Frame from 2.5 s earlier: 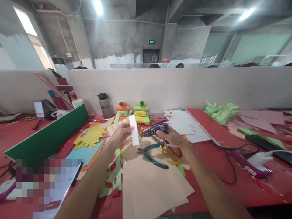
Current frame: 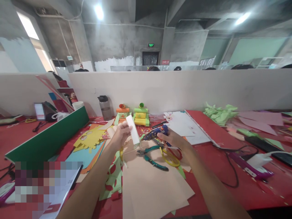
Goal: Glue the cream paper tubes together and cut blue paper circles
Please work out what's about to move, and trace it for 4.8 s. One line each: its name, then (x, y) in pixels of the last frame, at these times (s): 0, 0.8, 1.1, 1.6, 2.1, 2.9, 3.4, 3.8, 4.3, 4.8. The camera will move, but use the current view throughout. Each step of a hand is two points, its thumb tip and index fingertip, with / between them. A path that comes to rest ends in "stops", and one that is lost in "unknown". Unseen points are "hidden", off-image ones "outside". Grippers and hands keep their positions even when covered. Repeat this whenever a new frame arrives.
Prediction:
white paper strip: (133, 130) (131, 126) (129, 125) (130, 126) (134, 126) (142, 126) (146, 127) (150, 125) stops
blue hot glue gun: (156, 132) (159, 127) (169, 130) (167, 125) (164, 127) (172, 133) stops
row of joined cream paper tubes: (114, 130) (114, 130) (114, 130) (114, 130) (114, 130) (114, 130) (123, 134) (122, 135) stops
left hand: (133, 127)/(133, 126) (130, 124)/(127, 124) (129, 124)/(126, 124) (131, 125)/(128, 123) (133, 125)/(131, 123) (134, 125)/(131, 123) (113, 127)/(111, 125) (115, 129)/(113, 130) (113, 129)/(112, 130) (113, 129)/(112, 129)
right hand: (156, 134)/(161, 140) (158, 131)/(162, 137) (168, 143)/(166, 141) (168, 131)/(171, 131) (164, 131)/(167, 125) (150, 128)/(155, 122) (154, 128)/(157, 122) (158, 126)/(161, 121) stops

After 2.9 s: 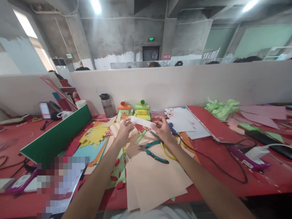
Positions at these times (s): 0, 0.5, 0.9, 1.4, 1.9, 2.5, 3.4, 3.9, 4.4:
white paper strip: (143, 122) (147, 124) (151, 121) stops
row of joined cream paper tubes: (117, 128) (125, 130) (124, 131) (123, 132) (122, 132) (122, 133) (121, 113) (123, 113) (126, 115)
left hand: (135, 122)/(132, 120) (115, 124)/(113, 122) (118, 126)/(115, 127) (116, 126)/(115, 127) (115, 126)/(115, 126) (117, 129)/(114, 127) (115, 115)/(113, 113) (117, 116)/(113, 112) (119, 116)/(114, 113)
right hand: (151, 124)/(155, 119) (155, 124)/(158, 118) (159, 123)/(161, 117) stops

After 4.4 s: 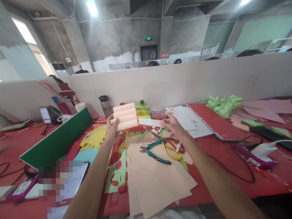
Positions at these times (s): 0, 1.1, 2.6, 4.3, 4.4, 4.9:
row of joined cream paper tubes: (125, 116) (127, 116) (131, 117) (140, 119) (141, 121) (141, 123)
left hand: (118, 118)/(114, 115) (127, 124)/(121, 118) (131, 125)/(125, 119) unknown
right hand: (159, 123)/(162, 118) (164, 122)/(166, 116) (162, 125)/(164, 120) (153, 128)/(155, 123) (154, 128)/(156, 123) (157, 125)/(159, 124)

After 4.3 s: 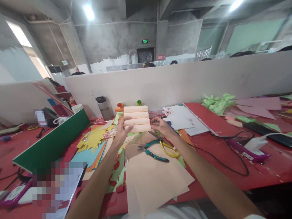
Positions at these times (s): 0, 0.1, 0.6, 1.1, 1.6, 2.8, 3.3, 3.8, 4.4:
row of joined cream paper tubes: (137, 119) (138, 120) (139, 123) (140, 123) (142, 123) (140, 127) (140, 127) (139, 130) (139, 130)
right hand: (150, 127)/(152, 122) (151, 126)/(153, 122) (154, 123)/(156, 123) (155, 126)/(157, 123) (155, 128)/(156, 125) (155, 122)/(157, 123) (148, 130)/(148, 126) (146, 133)/(145, 128) (141, 132)/(142, 125)

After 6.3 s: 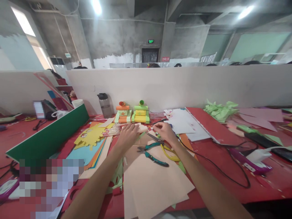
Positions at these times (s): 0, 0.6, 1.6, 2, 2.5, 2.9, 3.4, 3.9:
left hand: (139, 132)/(139, 127) (137, 132)/(137, 130) (136, 133)/(137, 132) stops
right hand: (153, 126)/(153, 129) (153, 125)/(153, 131) (153, 127)/(151, 130) (152, 129)/(153, 133) (154, 130)/(152, 131) (156, 128)/(154, 132) (156, 129)/(153, 131) (147, 132)/(146, 134)

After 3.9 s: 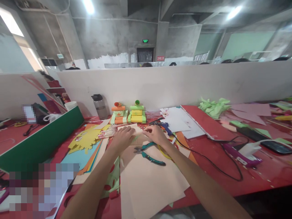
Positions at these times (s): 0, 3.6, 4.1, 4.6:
row of joined cream paper tubes: (133, 130) (128, 135) stops
left hand: (132, 136)/(134, 135) (113, 133)/(114, 132) (120, 134)/(118, 131) (121, 132)/(120, 133)
right hand: (143, 132)/(143, 134) (142, 138)/(138, 133) (142, 138)/(137, 134) (140, 137)/(136, 130)

